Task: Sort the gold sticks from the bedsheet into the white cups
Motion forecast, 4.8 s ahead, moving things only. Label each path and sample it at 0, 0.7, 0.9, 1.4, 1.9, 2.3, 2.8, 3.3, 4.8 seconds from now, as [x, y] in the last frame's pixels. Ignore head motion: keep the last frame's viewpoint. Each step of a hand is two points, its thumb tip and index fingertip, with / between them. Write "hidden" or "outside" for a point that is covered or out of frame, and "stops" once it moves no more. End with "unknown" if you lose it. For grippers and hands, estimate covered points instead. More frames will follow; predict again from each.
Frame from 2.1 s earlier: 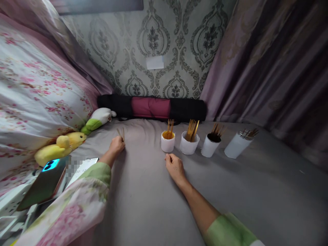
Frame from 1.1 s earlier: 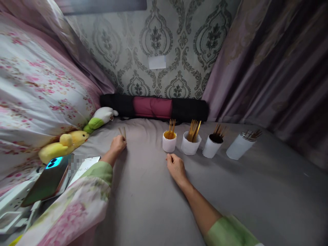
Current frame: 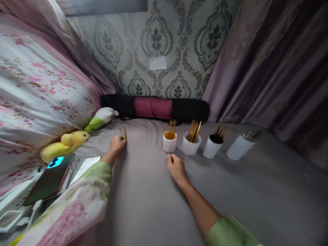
thin gold stick: [126, 135] [125, 134] [126, 134] [127, 134] [129, 135] [131, 137] [133, 139] [136, 142] [150, 153]
right hand: [169, 155]/[166, 160] [169, 155]/[166, 160] [169, 155]/[166, 160] [169, 156]/[166, 160] [169, 155]/[166, 160] [169, 156]/[166, 161] [169, 156]/[166, 161] [169, 155]/[166, 160] [162, 159]/[159, 163]

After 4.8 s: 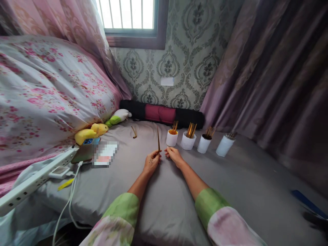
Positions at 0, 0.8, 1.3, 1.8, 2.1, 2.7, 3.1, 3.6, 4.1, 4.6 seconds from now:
thin gold stick: [159, 141] [168, 144] [170, 145] [170, 146] [170, 146] [171, 148] stops
left hand: [161, 154]/[163, 151] [163, 159]/[167, 155] [163, 158]/[168, 155] [163, 158]/[168, 155] [164, 158]/[168, 157] [166, 159]/[168, 158] [170, 159]/[170, 159] stops
right hand: [167, 147]/[164, 151] [172, 146]/[167, 145] [175, 141]/[168, 142] [173, 140]/[170, 141] [171, 142]/[170, 141] [171, 142]/[170, 142] [172, 144]/[171, 142] stops

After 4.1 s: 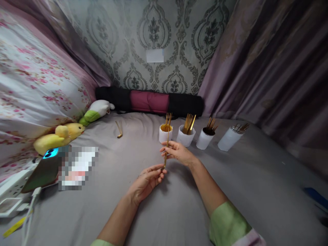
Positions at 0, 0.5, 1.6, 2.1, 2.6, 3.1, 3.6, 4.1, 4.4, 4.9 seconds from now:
thin gold stick: [166, 153] [166, 154] [168, 152] [169, 153] [168, 150] [167, 146] [176, 123] [172, 116] [169, 120] [166, 122]
right hand: [166, 148]/[162, 145] [165, 149]/[162, 145] [175, 136]/[175, 128] [178, 133]/[177, 130] [177, 130]/[176, 129] [174, 122]/[175, 124] [190, 102]/[190, 104] [179, 99]/[178, 100] [170, 105]/[169, 106] [166, 112]/[164, 113]

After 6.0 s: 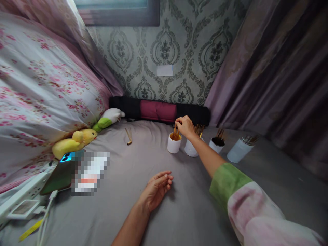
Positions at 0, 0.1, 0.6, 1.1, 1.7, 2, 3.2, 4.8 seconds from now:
right hand: [177, 122]/[175, 122] [177, 122]/[175, 122] [178, 121]/[177, 121] [174, 133]/[172, 134] [171, 155]/[169, 158] stops

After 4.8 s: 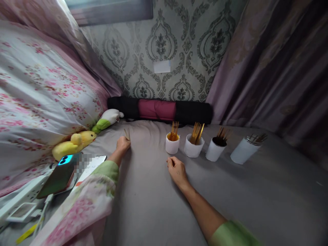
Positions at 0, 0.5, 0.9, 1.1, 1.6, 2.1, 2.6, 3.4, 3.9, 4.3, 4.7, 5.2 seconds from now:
thin gold stick: [129, 135] [130, 135] [131, 136] [131, 136] [134, 138] [138, 141] [145, 145] [158, 144] [165, 149] [168, 156] stops
right hand: [170, 159]/[167, 162] [169, 159]/[166, 162] [169, 159]/[166, 162] [170, 159]/[166, 162] [169, 159]/[166, 162] [169, 159]/[166, 162] [169, 159]/[166, 162] [169, 157]/[166, 159] [170, 153]/[166, 154] stops

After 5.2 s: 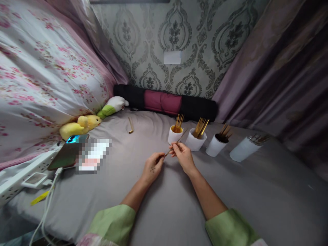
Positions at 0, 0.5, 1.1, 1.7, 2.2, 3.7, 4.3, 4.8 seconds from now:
thin gold stick: [172, 148] [172, 149] [172, 150] [172, 150] [175, 147] [190, 128] [194, 116] [186, 121]
right hand: [174, 144]/[171, 144] [175, 144]/[172, 144] [174, 145]/[171, 146] [179, 140]/[175, 140] [188, 131]/[184, 131] [208, 110]/[207, 111] [209, 100]/[207, 101] [195, 107]/[193, 108]

